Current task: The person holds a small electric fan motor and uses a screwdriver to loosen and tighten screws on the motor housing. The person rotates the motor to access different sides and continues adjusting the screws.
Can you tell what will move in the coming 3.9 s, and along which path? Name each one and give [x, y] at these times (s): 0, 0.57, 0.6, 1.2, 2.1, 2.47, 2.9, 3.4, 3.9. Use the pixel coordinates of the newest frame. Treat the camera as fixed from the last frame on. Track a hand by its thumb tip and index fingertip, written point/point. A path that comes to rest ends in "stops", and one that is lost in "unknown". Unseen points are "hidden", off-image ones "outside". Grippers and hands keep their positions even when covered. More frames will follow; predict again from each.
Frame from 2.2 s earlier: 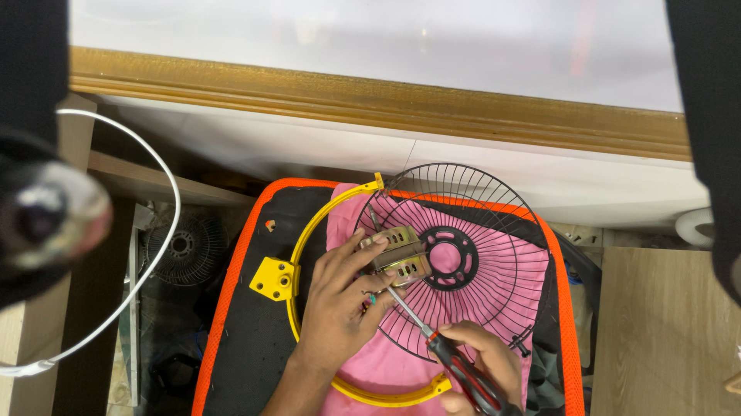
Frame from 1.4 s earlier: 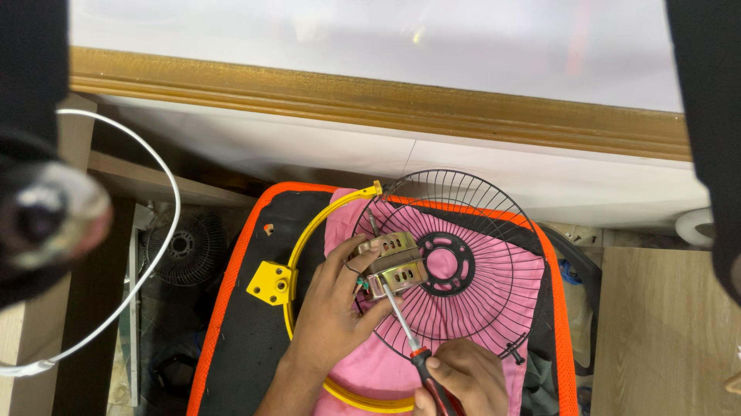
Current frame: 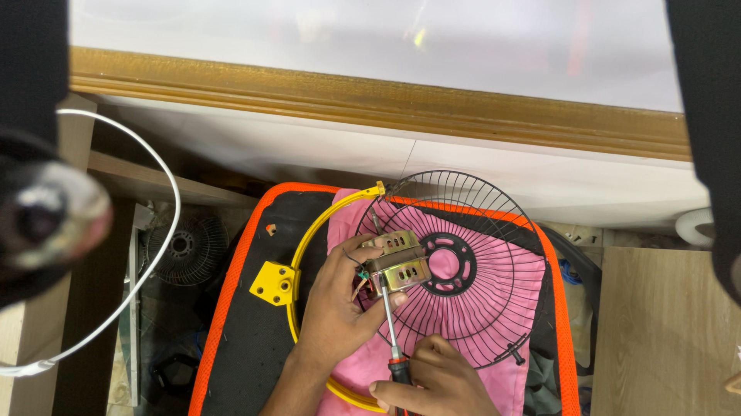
red and black screwdriver: [398, 365] [403, 364] [405, 364] [416, 361] [420, 363] [417, 363] [430, 360] [413, 361] [424, 335]
right hand: [390, 398]/[381, 388] [390, 397]/[389, 374] [389, 396]/[390, 372] [399, 363]/[423, 341] [403, 362]/[430, 343] [403, 354]/[423, 340] [408, 366]/[430, 339] [405, 399]/[399, 362] [426, 384]/[419, 354]

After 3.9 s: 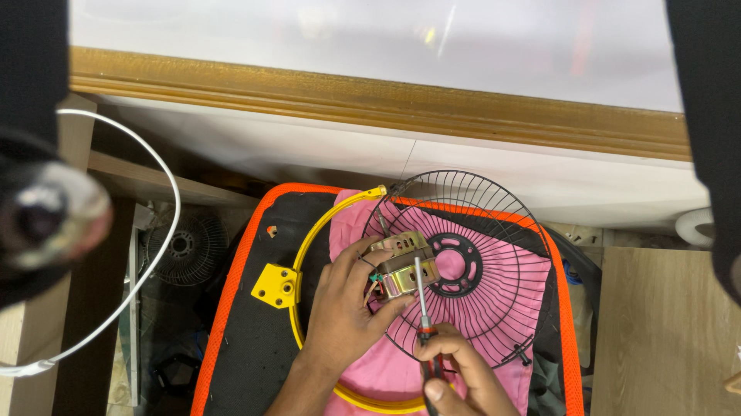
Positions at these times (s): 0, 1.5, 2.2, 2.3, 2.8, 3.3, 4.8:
red and black screwdriver: [426, 335] [424, 365] [418, 366] [418, 367] [421, 360] [430, 360] [429, 365]
left hand: [409, 304]/[387, 248] [404, 306]/[383, 258] [407, 305]/[384, 258] [406, 307]/[384, 258] [404, 304]/[382, 254] [403, 307]/[387, 258] [391, 317]/[386, 261]
right hand: [428, 383]/[421, 353] [433, 387]/[435, 379] [435, 377]/[412, 345] [435, 376]/[402, 346] [424, 371]/[419, 330] [445, 353]/[407, 332] [426, 368]/[429, 301]

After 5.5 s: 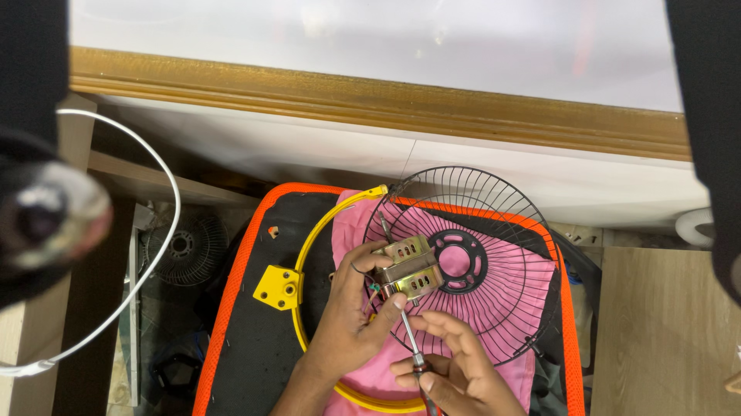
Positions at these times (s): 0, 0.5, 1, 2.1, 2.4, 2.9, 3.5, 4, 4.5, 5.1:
small metal fan motor: [409, 269] [409, 270] [415, 274] [418, 277] [420, 277] [410, 283] [406, 299] [402, 315] [414, 310] [412, 304]
red and black screwdriver: [421, 370] [425, 366] [475, 345] [455, 323] [457, 322] [454, 323] [455, 340] [442, 357] [454, 351] [451, 344]
left hand: [401, 300]/[387, 259] [391, 295]/[391, 260] [393, 284]/[391, 254] [403, 273]/[399, 256] [399, 281]/[403, 266] [380, 293]/[387, 284] [387, 304]/[401, 274] [382, 317]/[393, 291] [391, 324]/[397, 310] [382, 329]/[390, 309]
right hand: [427, 378]/[427, 314] [417, 374]/[427, 319] [436, 323]/[454, 285] [409, 298]/[423, 256] [411, 301]/[423, 256] [410, 316]/[410, 265] [407, 333]/[409, 278] [393, 349]/[411, 289] [402, 344]/[418, 287] [401, 338]/[414, 282]

